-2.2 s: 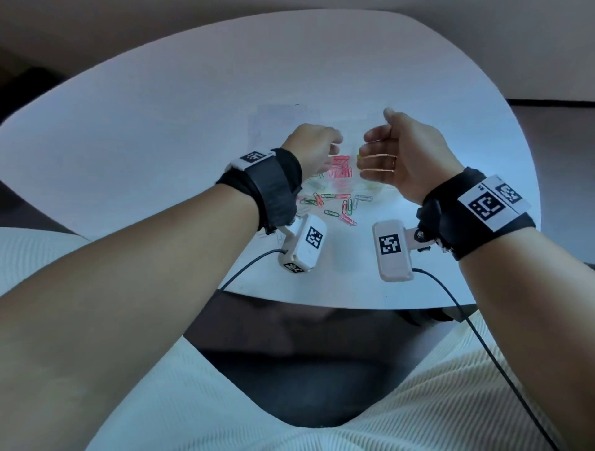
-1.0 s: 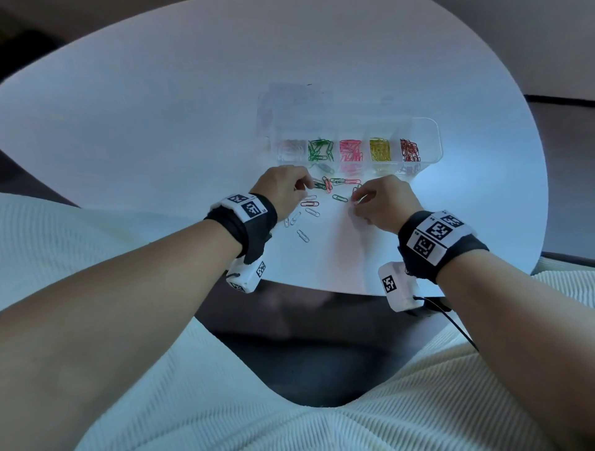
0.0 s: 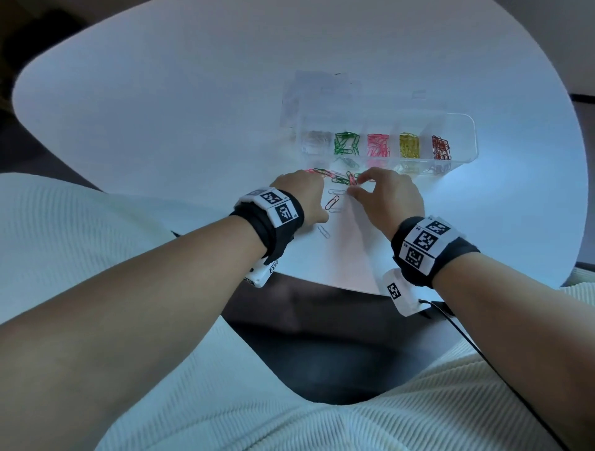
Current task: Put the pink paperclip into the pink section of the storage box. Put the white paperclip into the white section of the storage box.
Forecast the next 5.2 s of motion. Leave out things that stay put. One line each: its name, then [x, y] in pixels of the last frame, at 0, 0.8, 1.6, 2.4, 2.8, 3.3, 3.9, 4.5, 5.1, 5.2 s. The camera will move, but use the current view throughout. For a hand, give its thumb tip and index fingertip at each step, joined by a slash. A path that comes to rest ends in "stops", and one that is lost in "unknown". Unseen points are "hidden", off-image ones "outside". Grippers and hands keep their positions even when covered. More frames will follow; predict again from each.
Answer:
bunch of pink paperclips: hidden hidden hidden hidden hidden hidden hidden [419, 148] [395, 147] [395, 147]
bunch of pink paperclips: hidden hidden hidden hidden hidden hidden hidden [341, 142] [373, 142] [378, 144]
left hand: [322, 212]/[313, 206] [328, 190]/[339, 182] [322, 187]/[325, 192] [318, 189]/[318, 189] [290, 155]/[294, 166] [310, 191]/[296, 186] [311, 191]/[303, 193] [340, 122]/[330, 142] [388, 109]/[392, 118] [393, 111]/[401, 118]
right hand: [349, 183]/[358, 181] [354, 186]/[359, 187] [395, 182]/[410, 182] [372, 177]/[373, 177] [377, 186]/[383, 190] [372, 192]/[383, 198] [381, 178]/[390, 183] [400, 132]/[415, 130] [435, 88]/[403, 130] [439, 86]/[407, 126]

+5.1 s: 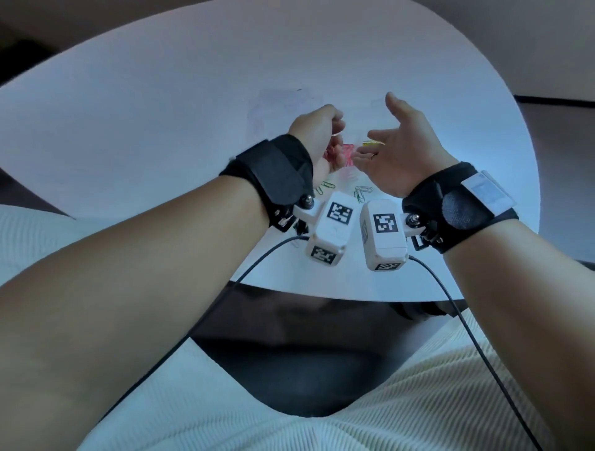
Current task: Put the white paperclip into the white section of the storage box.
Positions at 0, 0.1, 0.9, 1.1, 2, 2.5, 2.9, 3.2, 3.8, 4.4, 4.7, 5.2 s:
bunch of white paperclips: hidden hidden hidden hidden hidden hidden hidden hidden hidden [343, 175] [319, 159] hidden
bunch of white paperclips: hidden hidden hidden hidden hidden hidden hidden hidden hidden [273, 166] [272, 157] [270, 143]
left hand: [339, 121]/[342, 130] [345, 123]/[352, 129] [305, 155]/[315, 160] [282, 198]/[292, 198] [291, 248]/[298, 252] [283, 202]/[288, 206] [309, 215]/[309, 206] [306, 215]/[304, 214] [306, 229]/[302, 226] [281, 160]/[271, 150] [263, 137]/[257, 136] [271, 120]/[279, 128]
right hand: [381, 100]/[360, 140] [385, 98]/[363, 136] [368, 185]/[369, 189] [358, 189]/[362, 177] [377, 189]/[365, 182] [364, 178]/[366, 190] [342, 215]/[362, 208] [348, 213]/[360, 210] [352, 212]/[365, 215] [323, 161]/[338, 159] [305, 136]/[311, 140] [319, 92]/[308, 124]

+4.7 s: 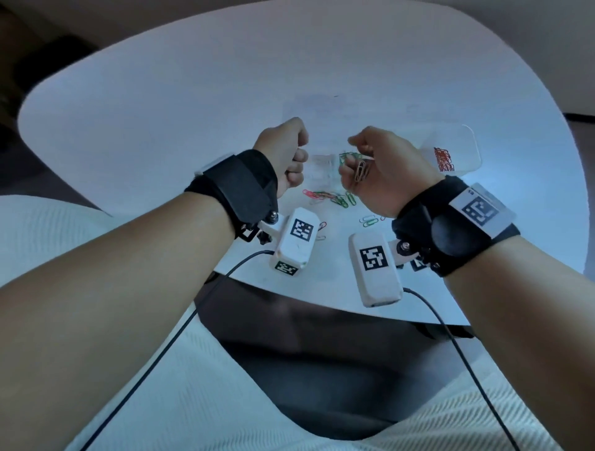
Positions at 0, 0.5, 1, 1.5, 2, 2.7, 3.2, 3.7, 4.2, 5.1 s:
bunch of white paperclips: [313, 164] [309, 150] hidden hidden hidden hidden hidden hidden hidden hidden
left hand: [304, 143]/[298, 143] [313, 127]/[319, 135] [353, 170]/[366, 171] [331, 206]/[348, 195] [332, 206]/[335, 209] [330, 214]/[339, 211] [338, 206]/[336, 210] [335, 209]/[336, 210] [343, 213]/[327, 219] [357, 197]/[363, 206]
right hand: [348, 145]/[354, 150] [369, 100]/[350, 133] [410, 185]/[391, 185] [396, 206]/[396, 203] [408, 202]/[398, 202] [372, 225]/[381, 224] [365, 230]/[383, 224] [370, 225]/[382, 218] [377, 206]/[384, 221] [368, 208]/[360, 194]

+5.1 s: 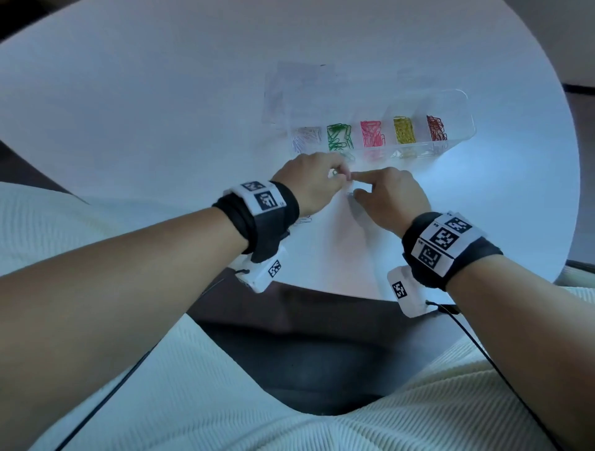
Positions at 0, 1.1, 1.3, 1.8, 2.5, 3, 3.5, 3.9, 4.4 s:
bunch of green paperclips: hidden hidden hidden hidden [377, 167] [375, 138] [345, 134] hidden hidden
bunch of green paperclips: hidden hidden hidden hidden hidden [308, 139] [343, 134] hidden hidden
left hand: [344, 177]/[350, 186] [318, 199]/[312, 193] [322, 199]/[310, 199] [333, 187]/[326, 173] [326, 126]/[313, 129] [326, 103]/[335, 122] [343, 84]/[333, 120] [347, 106]/[360, 108] [308, 185]/[312, 184]
right hand: [356, 188]/[348, 173] [346, 200]/[350, 194] [349, 194]/[352, 192] [352, 193]/[358, 194] [365, 160]/[387, 152] [395, 82]/[365, 112] [416, 67]/[373, 115] [388, 96]/[376, 105] [362, 214]/[357, 207]

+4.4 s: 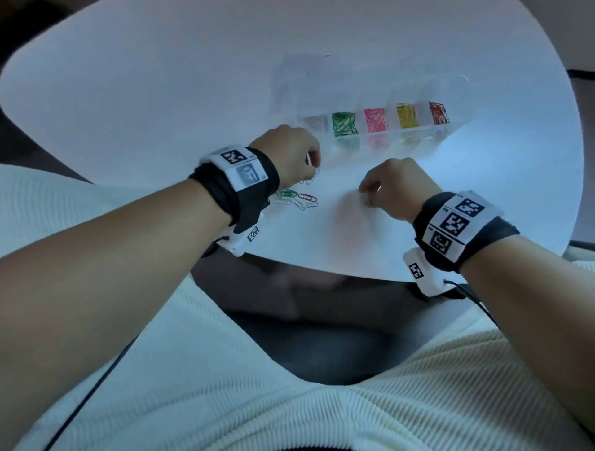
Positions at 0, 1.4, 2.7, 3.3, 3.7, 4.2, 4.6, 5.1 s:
left hand: [314, 170]/[318, 169] [272, 200]/[280, 194] [283, 193]/[277, 193] [246, 151]/[230, 139] [285, 165]/[281, 162] [286, 176]/[286, 175] [287, 169]/[293, 181] [287, 104]/[289, 102]
right hand: [366, 198]/[361, 191] [318, 214]/[304, 205] [329, 216]/[327, 230] [307, 200]/[303, 206] [302, 209]/[307, 211] [314, 217]/[321, 224] [341, 182]/[359, 186] [332, 78]/[335, 83]

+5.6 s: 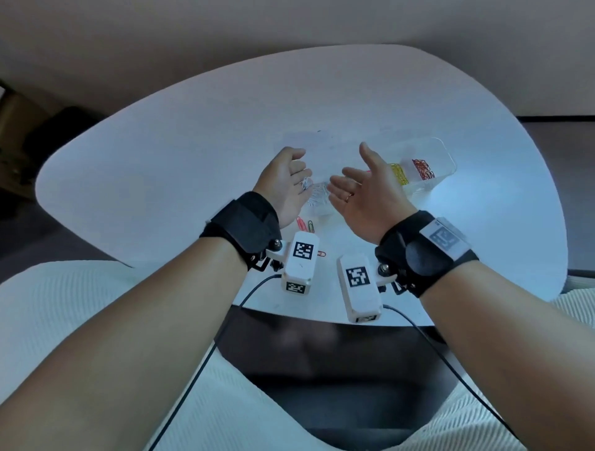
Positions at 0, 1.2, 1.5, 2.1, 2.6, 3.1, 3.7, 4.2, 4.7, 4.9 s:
pink paperclip: hidden [303, 230] [300, 232] [315, 203] [332, 173] hidden hidden hidden hidden hidden
green paperclip: [311, 226] [311, 226] [311, 226] [311, 226] [311, 226] [311, 226] [311, 226] [325, 227] [340, 229] [352, 229]
left hand: [307, 154]/[308, 165] [298, 226]/[301, 222] [295, 236]/[296, 235] [285, 217]/[287, 210] [339, 179]/[342, 175] [391, 178]/[389, 169] [288, 233]/[296, 230] [287, 251]/[292, 250] [270, 243]/[270, 245] [275, 243]/[272, 245]
right hand: [356, 146]/[339, 168] [326, 255]/[334, 251] [337, 263]/[350, 263] [373, 228]/[380, 229] [378, 243]/[391, 246] [459, 173]/[464, 159] [393, 172]/[369, 166] [337, 231]/[301, 227] [343, 230]/[347, 230] [353, 235]/[359, 239]

